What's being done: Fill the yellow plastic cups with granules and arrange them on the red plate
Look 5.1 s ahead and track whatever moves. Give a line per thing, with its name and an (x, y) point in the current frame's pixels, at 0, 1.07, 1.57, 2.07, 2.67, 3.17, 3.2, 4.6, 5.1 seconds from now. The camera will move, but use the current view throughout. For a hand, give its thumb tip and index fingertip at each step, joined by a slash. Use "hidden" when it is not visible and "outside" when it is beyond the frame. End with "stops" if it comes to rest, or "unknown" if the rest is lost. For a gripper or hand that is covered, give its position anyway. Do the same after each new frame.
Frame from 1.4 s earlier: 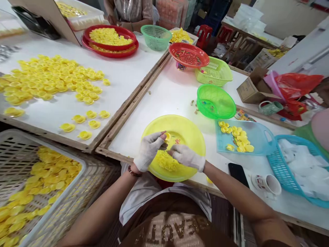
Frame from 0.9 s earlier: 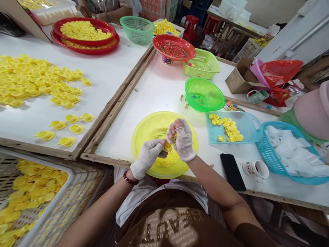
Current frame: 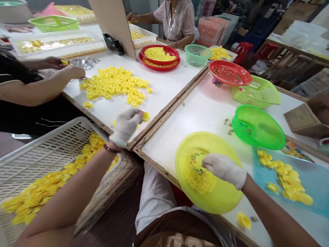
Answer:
yellow plastic cup: (146, 117) (113, 114) hidden hidden (121, 114) stops
yellow plastic cup: (244, 221) (244, 221) (244, 221) (258, 215) (215, 162) (222, 169) (223, 170) (225, 165) (174, 145)
left hand: (143, 114)/(144, 115) (110, 112)/(112, 115) unknown
right hand: (204, 165)/(203, 169) (142, 119)/(144, 120) (226, 132)/(224, 130) (259, 218)/(253, 207) (212, 184)/(214, 176) (232, 170)/(232, 179) (239, 168)/(238, 177) (275, 174)/(270, 168) (280, 175)/(277, 171)

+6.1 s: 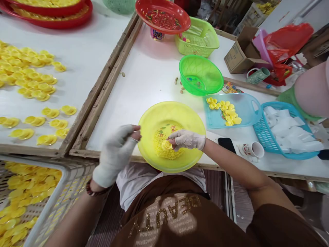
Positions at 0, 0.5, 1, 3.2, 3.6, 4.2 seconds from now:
yellow plastic cup: (167, 145) (170, 137) (165, 126) hidden outside outside
yellow plastic cup: hidden hidden hidden (177, 130) (167, 149) (182, 136)
left hand: (139, 133)/(140, 128) (172, 135)/(170, 133) (168, 124)/(164, 126) unknown
right hand: (169, 142)/(169, 144) (175, 132)/(173, 135) (178, 133)/(174, 129) (178, 142)/(178, 139) (167, 146)/(168, 147) (180, 129)/(180, 130)

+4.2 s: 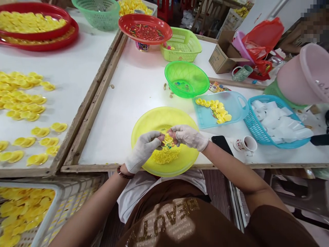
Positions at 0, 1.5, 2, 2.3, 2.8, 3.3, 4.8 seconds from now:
yellow plastic cup: (168, 139) (97, 122) (48, 114) (50, 114) (53, 115) stops
yellow plastic cup: hidden hidden hidden (214, 104) (146, 135) (156, 134) (163, 135)
left hand: (167, 137)/(166, 139) (86, 119)/(91, 119) (38, 114)/(38, 116) unknown
right hand: (168, 133)/(169, 134) (200, 108)/(198, 107) unknown

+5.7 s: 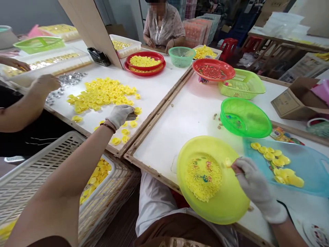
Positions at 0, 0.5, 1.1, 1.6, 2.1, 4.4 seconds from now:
yellow plastic cup: (132, 114) (127, 113) (133, 117) (137, 120) stops
yellow plastic cup: (229, 163) (203, 168) (201, 167) (197, 156) (200, 166) hidden
left hand: (137, 109)/(135, 109) (130, 108)/(131, 109) (141, 111)/(140, 111) (204, 160)/(203, 157) (207, 166)/(206, 167) (166, 107)/(167, 107)
right hand: (233, 168)/(231, 167) (207, 168)/(202, 167) (206, 168)/(204, 169) (204, 178)/(207, 172) (210, 175)/(205, 176) (257, 143)/(257, 143)

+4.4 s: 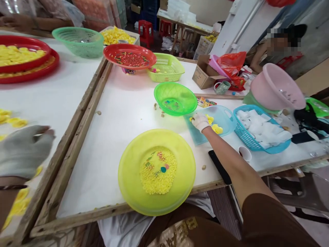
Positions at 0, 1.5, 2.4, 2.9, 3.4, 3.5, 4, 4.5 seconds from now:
yellow plastic cup: (192, 119) (157, 166) (152, 164) (110, 163) (57, 161) (45, 160) stops
yellow plastic cup: hidden hidden hidden hidden (196, 120) (189, 123) (141, 167) (153, 174)
left hand: (67, 130)/(72, 128) (153, 176)/(153, 169) (148, 172)/(148, 167) unknown
right hand: (192, 119)/(192, 119) (170, 173)/(168, 174) (172, 162)/(166, 162) (199, 133)/(197, 134) (196, 119)/(196, 121) (190, 125)/(189, 125) (157, 193)/(147, 179) (161, 175)/(158, 179)

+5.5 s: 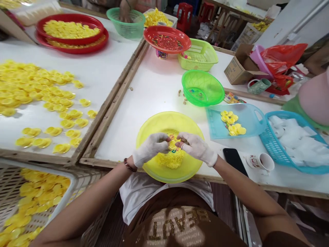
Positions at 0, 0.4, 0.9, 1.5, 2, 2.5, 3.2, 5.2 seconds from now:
yellow plastic cup: (172, 143) (136, 122) hidden hidden (58, 131) (58, 131) (58, 131) hidden
yellow plastic cup: hidden hidden hidden (223, 115) (161, 135) (168, 143) (169, 144) hidden
left hand: (171, 146)/(172, 143) (136, 123)/(139, 121) (79, 127)/(75, 134) (141, 120)/(139, 116) (166, 137)/(163, 133) (168, 143)/(168, 144) (169, 142)/(168, 144) unknown
right hand: (178, 145)/(177, 143) (185, 151)/(178, 149) (221, 126)/(218, 125) (221, 115)/(222, 118) (176, 162)/(172, 151) (174, 150)/(170, 151) (179, 148)/(175, 152) (237, 119)/(236, 120)

